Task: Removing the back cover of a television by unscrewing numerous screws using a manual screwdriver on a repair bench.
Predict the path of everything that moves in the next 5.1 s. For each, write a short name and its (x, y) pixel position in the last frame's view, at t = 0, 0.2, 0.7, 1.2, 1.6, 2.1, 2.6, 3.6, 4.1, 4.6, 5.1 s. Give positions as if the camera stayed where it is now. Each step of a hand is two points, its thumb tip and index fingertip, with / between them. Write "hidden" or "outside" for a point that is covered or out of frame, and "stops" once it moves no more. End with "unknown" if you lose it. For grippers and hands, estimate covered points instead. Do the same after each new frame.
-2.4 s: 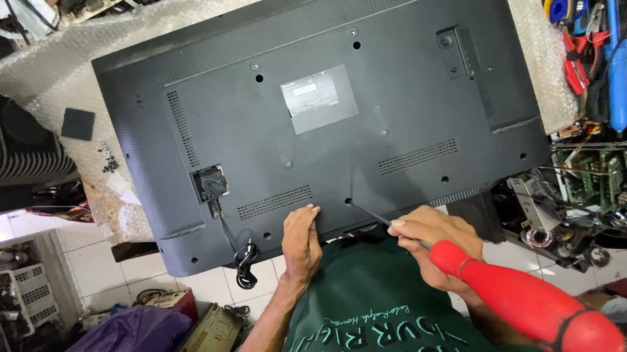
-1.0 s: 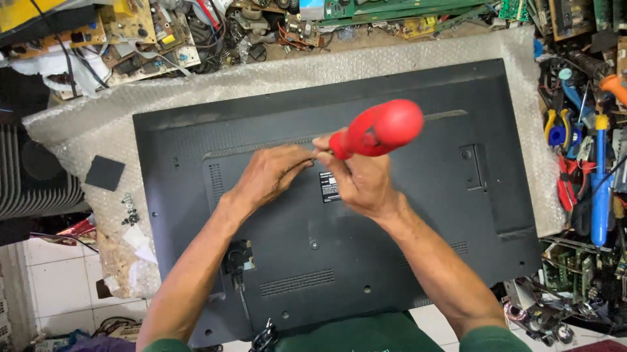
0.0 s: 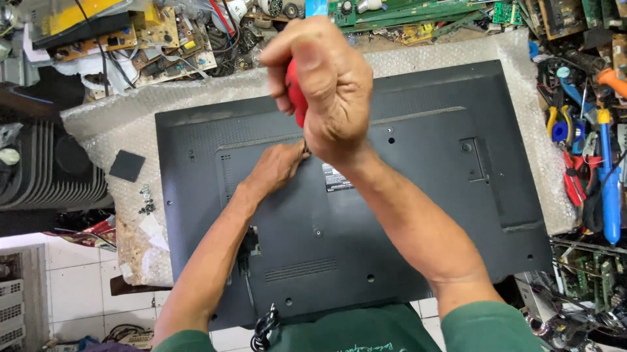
long red-handled screwdriver: (300, 110) (307, 134) (316, 94) (312, 97) (307, 101) (331, 90) (499, 57) (472, 84) (512, 83) (500, 75) (519, 73)
left hand: (304, 155)/(296, 158) (308, 155)/(304, 157) (322, 143)/(299, 149) (318, 150)/(300, 152) (313, 149)/(315, 152) (306, 161)/(306, 134) (335, 140)/(340, 135) (406, 138)/(414, 134) (406, 136)/(406, 136) (225, 171)/(228, 165) (145, 193)/(145, 191)
right hand: (309, 49)/(269, 62) (299, 68)/(267, 56) (290, 110)/(295, 90) (296, 126)/(299, 126) (302, 129)/(294, 126) (309, 131)/(305, 123) (432, 95)/(427, 83) (440, 112)/(436, 101) (571, 12)/(543, 22) (597, 17)/(533, 40) (465, 88)/(472, 90)

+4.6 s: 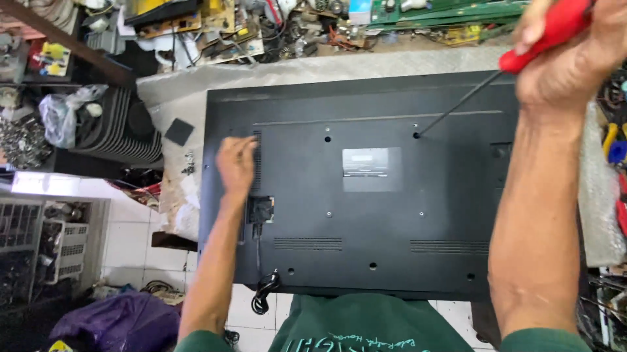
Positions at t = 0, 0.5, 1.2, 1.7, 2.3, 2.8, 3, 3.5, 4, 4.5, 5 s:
long red-handled screwdriver: (511, 62) (544, 65) (493, 55) (489, 61) (515, 55) (626, 63) outside outside outside outside outside
left hand: (252, 142)/(256, 138) (188, 158)/(188, 156) (275, 113)/(278, 109) (372, 152)/(373, 151) (391, 160)/(392, 151) (400, 145)/(404, 149) (330, 139)/(331, 133) (198, 154)/(198, 152) (271, 251)/(280, 250) (488, 322)/(495, 323) (478, 328)/(481, 331)
right hand: outside/(553, 28) (485, 80)/(492, 82) (451, 90)/(453, 85) (449, 93)/(452, 81) (457, 95)/(458, 83) (496, 100)/(498, 87) (517, 116)/(517, 104) (520, 274)/(517, 260) outside outside outside

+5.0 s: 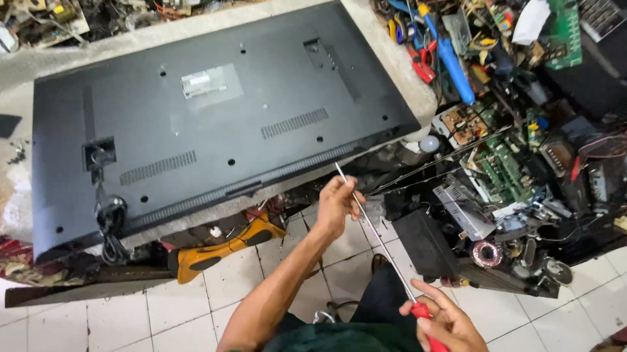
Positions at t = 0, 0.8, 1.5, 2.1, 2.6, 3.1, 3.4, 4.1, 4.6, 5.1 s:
long red-handled screwdriver: (419, 310) (401, 293) (410, 289) (400, 283) (405, 287) (407, 285) (407, 281) (406, 281) (406, 283) (412, 290)
left hand: (351, 182)/(354, 183) (347, 170)/(346, 163) (342, 164)/(340, 162) (342, 155)/(344, 160) (344, 170)/(363, 169) (341, 164)/(344, 161) stops
right hand: (420, 318)/(413, 283) (406, 307)/(403, 281) (422, 296)/(402, 283) (400, 286)/(393, 282) (392, 274)/(397, 282) (391, 256)/(390, 259) (391, 255)/(391, 254) (388, 244)/(382, 254) (384, 244)/(383, 244) (387, 245)/(388, 248)

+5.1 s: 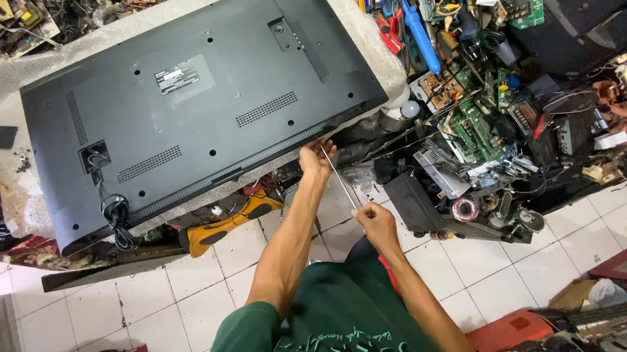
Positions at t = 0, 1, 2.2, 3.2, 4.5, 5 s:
long red-handled screwdriver: (377, 250) (314, 279) (318, 277) stops
left hand: (316, 141)/(320, 140) (188, 133)/(187, 132) (272, 166)/(273, 162) (272, 170)/(272, 165) (280, 171)/(280, 174) (275, 167)/(277, 165)
right hand: (355, 214)/(357, 217) (294, 235)/(294, 241) (295, 229)/(295, 237) (322, 292)/(308, 288) (307, 257)/(313, 262) (306, 244)/(302, 253)

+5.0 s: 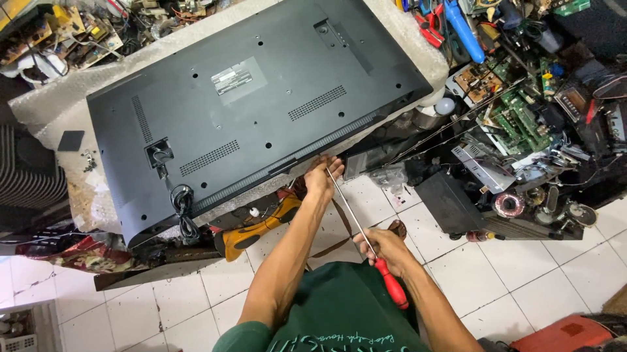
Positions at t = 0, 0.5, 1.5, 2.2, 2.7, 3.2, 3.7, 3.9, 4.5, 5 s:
long red-handled screwdriver: (380, 264) (384, 264) (379, 261) (392, 287) (383, 292) (381, 306) (341, 298) (328, 293) (312, 301) (308, 301)
left hand: (323, 159)/(326, 157) (319, 156)/(322, 155) (320, 153)/(323, 152) (254, 125)/(251, 126) (250, 126)/(250, 124) (102, 154)/(98, 169) (84, 174)/(72, 177) (69, 168)/(77, 173) (256, 195)/(263, 197) (259, 193)/(260, 190)
right hand: (362, 231)/(357, 240) (357, 232)/(363, 233) (353, 219)/(354, 223) (368, 245)/(372, 255) (355, 249)/(360, 260) (358, 259)/(364, 273) (316, 249)/(321, 260) (301, 244)/(305, 256) (284, 247)/(284, 255) (281, 246)/(278, 256)

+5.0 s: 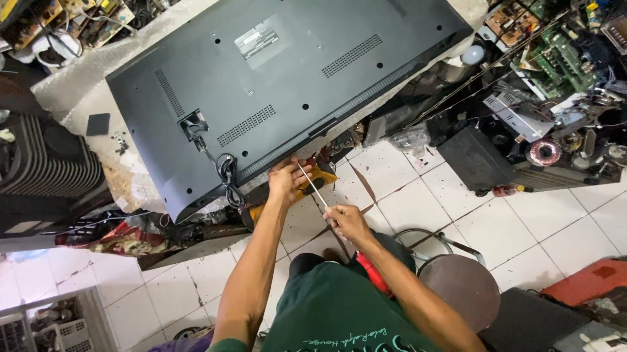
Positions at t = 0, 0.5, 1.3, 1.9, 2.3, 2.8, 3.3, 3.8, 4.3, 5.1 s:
right hand: (328, 209)/(325, 218) (321, 211)/(317, 221) (327, 210)/(322, 218) (327, 211)/(321, 219) (327, 210)/(320, 217) (324, 211)/(320, 218) (355, 266)/(357, 249) (345, 242)/(333, 254) (339, 236)/(334, 244) (341, 224)/(335, 233)

